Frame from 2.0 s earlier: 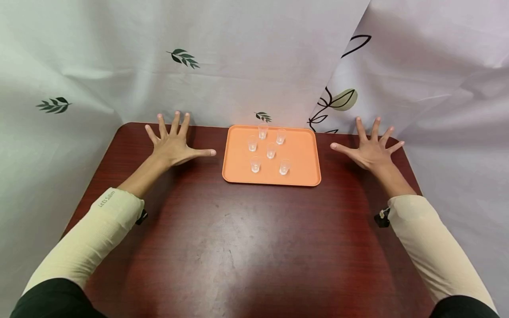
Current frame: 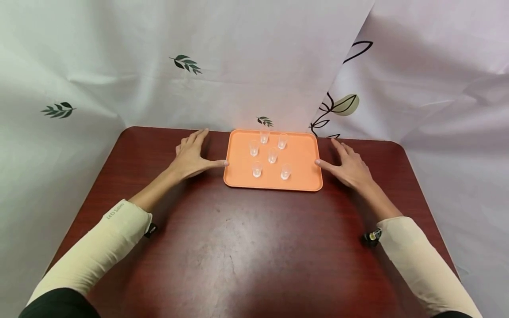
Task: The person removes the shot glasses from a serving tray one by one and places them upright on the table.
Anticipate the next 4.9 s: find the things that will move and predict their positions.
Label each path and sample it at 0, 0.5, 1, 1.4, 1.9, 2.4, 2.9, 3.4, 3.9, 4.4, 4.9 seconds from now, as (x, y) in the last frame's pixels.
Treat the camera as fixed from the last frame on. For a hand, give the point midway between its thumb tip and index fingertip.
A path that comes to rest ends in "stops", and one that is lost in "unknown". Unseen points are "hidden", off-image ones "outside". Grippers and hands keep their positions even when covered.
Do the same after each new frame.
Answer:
clear shot glass: (257, 170) (257, 170) (257, 170) (257, 170) (256, 168) (243, 161) (222, 150) (206, 140) (191, 136) (184, 135) (184, 136)
left hand: (212, 145) (230, 152) (243, 160) (253, 166) (256, 169) (243, 162) (221, 150) (203, 139) (189, 134) (180, 132) (178, 133)
right hand: (323, 148) (310, 157) stops

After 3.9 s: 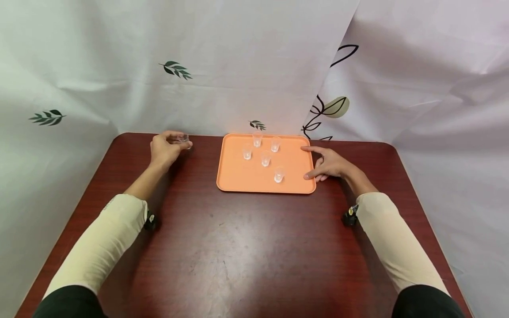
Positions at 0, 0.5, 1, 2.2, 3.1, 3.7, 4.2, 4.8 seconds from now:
clear shot glass: (247, 153) (247, 153) (247, 153) (247, 153) (247, 153) (247, 153) (246, 150) (228, 149)
left hand: (181, 139) (172, 137) (171, 138) (191, 150) (229, 149) (243, 149) (246, 150) (227, 150)

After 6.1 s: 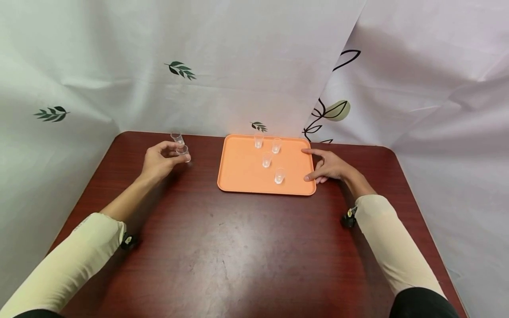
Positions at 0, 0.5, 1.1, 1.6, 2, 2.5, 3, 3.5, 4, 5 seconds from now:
clear shot glass: (184, 153) (166, 152) (158, 144) (160, 139) stops
left hand: (180, 151) (161, 149) (153, 141) (155, 137) (155, 137) (150, 143) (155, 149) (174, 159) (199, 161) (250, 174)

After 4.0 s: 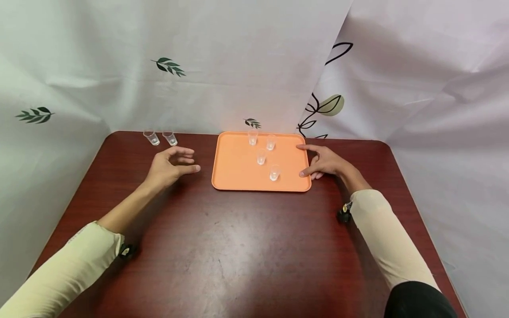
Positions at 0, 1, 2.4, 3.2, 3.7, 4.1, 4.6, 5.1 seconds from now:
clear shot glass: (274, 174) (274, 174) (274, 173) (256, 168) (234, 159) (212, 152) (185, 150) (168, 151)
left hand: (191, 160) (243, 172) (274, 174) (255, 168) (233, 159) (209, 151) (181, 148) (162, 148)

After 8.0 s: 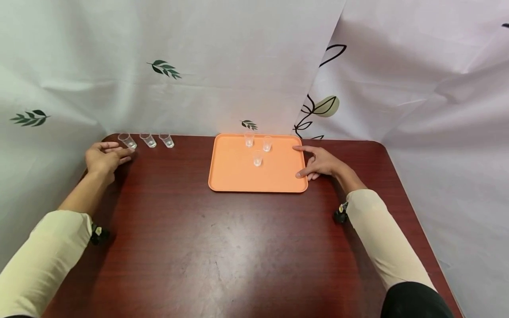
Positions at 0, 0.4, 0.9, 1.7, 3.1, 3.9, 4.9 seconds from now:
left hand: (119, 147) (125, 149) (142, 149) (178, 151) (225, 153) (253, 156) (247, 157)

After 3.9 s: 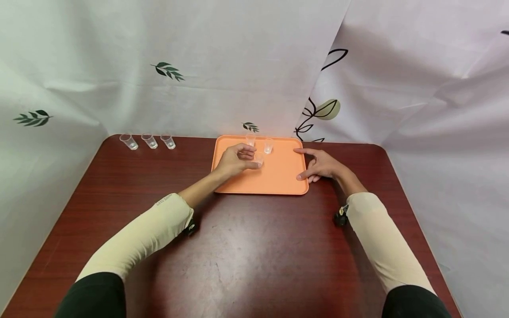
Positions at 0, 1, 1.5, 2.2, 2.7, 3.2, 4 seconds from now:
clear shot glass: (258, 160) (250, 159) (235, 157) (210, 154) (194, 155) (180, 158) (156, 158)
left hand: (254, 158) (248, 159) (232, 155) (207, 152) (190, 153) (174, 155) (148, 155)

